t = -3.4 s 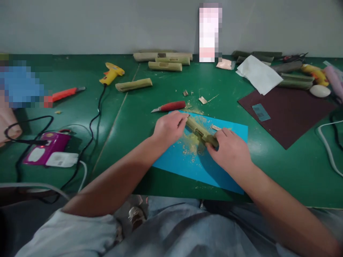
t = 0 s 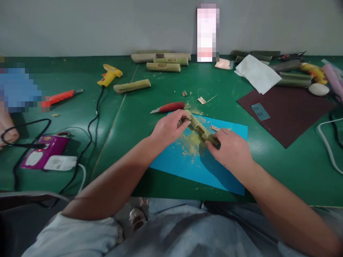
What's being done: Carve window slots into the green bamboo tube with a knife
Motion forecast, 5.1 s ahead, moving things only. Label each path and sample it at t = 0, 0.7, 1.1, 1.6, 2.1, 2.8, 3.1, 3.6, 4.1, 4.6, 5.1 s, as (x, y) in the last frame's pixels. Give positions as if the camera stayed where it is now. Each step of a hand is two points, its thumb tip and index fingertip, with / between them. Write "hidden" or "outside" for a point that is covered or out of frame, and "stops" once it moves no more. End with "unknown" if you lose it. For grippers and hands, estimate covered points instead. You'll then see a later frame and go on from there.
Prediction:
left hand: (188, 122)/(189, 118) (189, 120)/(191, 119) (189, 119)/(191, 118) (187, 118)/(191, 115) (190, 118)/(191, 122) (193, 122)/(192, 126) (194, 123)/(195, 126) (194, 122)/(194, 125) stops

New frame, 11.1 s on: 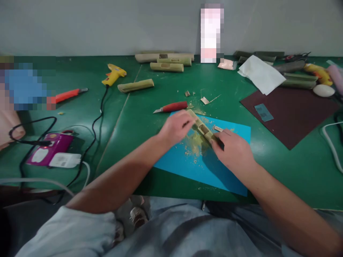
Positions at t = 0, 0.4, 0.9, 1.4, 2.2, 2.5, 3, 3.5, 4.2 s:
left hand: (196, 121)/(196, 124) (193, 118)/(194, 121) (194, 120)/(194, 123) (195, 122)/(196, 124) (201, 132)/(204, 132) (202, 128)/(204, 128) (199, 124)/(201, 123) (202, 129)/(203, 130) (202, 130)/(204, 131)

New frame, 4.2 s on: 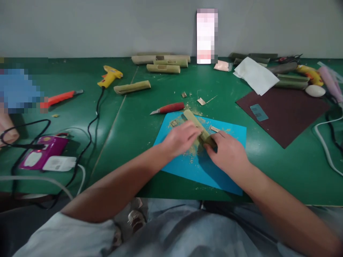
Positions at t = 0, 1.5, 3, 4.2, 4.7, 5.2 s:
green bamboo tube with window slot: (200, 130) (201, 131) (189, 123) (198, 130) stops
left hand: (199, 131)/(201, 132) (196, 124)/(196, 127) (190, 120)/(193, 120) (185, 118)/(188, 117) (190, 123)/(190, 126) (195, 128)/(196, 130)

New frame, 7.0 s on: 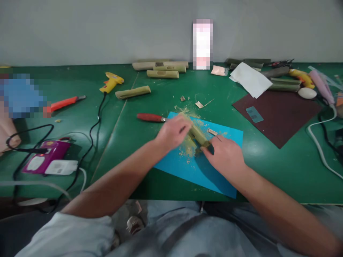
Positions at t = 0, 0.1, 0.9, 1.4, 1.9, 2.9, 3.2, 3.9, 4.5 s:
left hand: (195, 132)/(196, 134) (197, 136)/(200, 138) (185, 120)/(185, 124) (181, 117)/(183, 118) (180, 118)/(183, 117) (188, 124)/(188, 128) (192, 128)/(191, 132) (203, 144)/(205, 147) (204, 145)/(205, 147)

